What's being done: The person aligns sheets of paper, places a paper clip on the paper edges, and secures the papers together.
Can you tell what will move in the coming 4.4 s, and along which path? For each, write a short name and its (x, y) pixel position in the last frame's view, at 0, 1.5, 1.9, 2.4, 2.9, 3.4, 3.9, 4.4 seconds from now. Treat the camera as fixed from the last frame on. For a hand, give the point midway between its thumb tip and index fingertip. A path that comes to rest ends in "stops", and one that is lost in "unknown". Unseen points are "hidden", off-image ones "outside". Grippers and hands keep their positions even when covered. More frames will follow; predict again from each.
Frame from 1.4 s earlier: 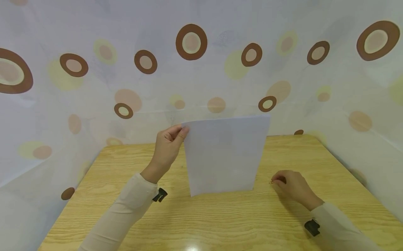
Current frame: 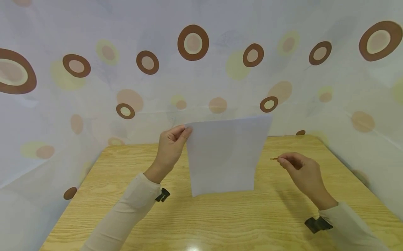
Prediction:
red paper clip: (275, 159) (255, 121) (235, 119) (217, 122) (208, 122) (205, 123) stops
left hand: (196, 134) (197, 136) (198, 137) (201, 137) (204, 135) stops
right hand: (280, 158) (263, 121) (244, 118) (227, 121) (216, 121) (212, 121) stops

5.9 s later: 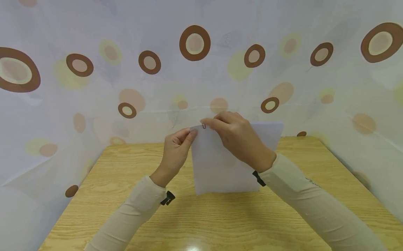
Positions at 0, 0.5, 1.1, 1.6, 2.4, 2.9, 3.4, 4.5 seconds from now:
left hand: (203, 133) (204, 133) (204, 133) (204, 133) (203, 134) (201, 133) (200, 134) (199, 159)
right hand: (214, 125) (214, 125) (215, 126) (215, 126) (213, 126) (225, 129) (251, 125) (255, 161)

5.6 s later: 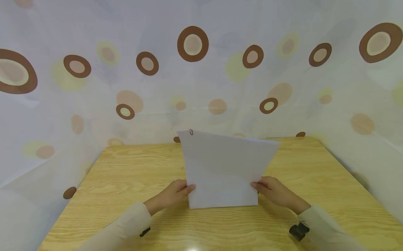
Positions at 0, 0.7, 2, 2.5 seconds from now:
stack of white paper: (225, 172) (220, 169) (220, 180) (220, 181)
red paper clip: (191, 132) (195, 127) (200, 150) (199, 151)
left hand: (202, 183) (202, 190) (199, 196) (198, 197)
right hand: (258, 186) (256, 189) (255, 193) (254, 194)

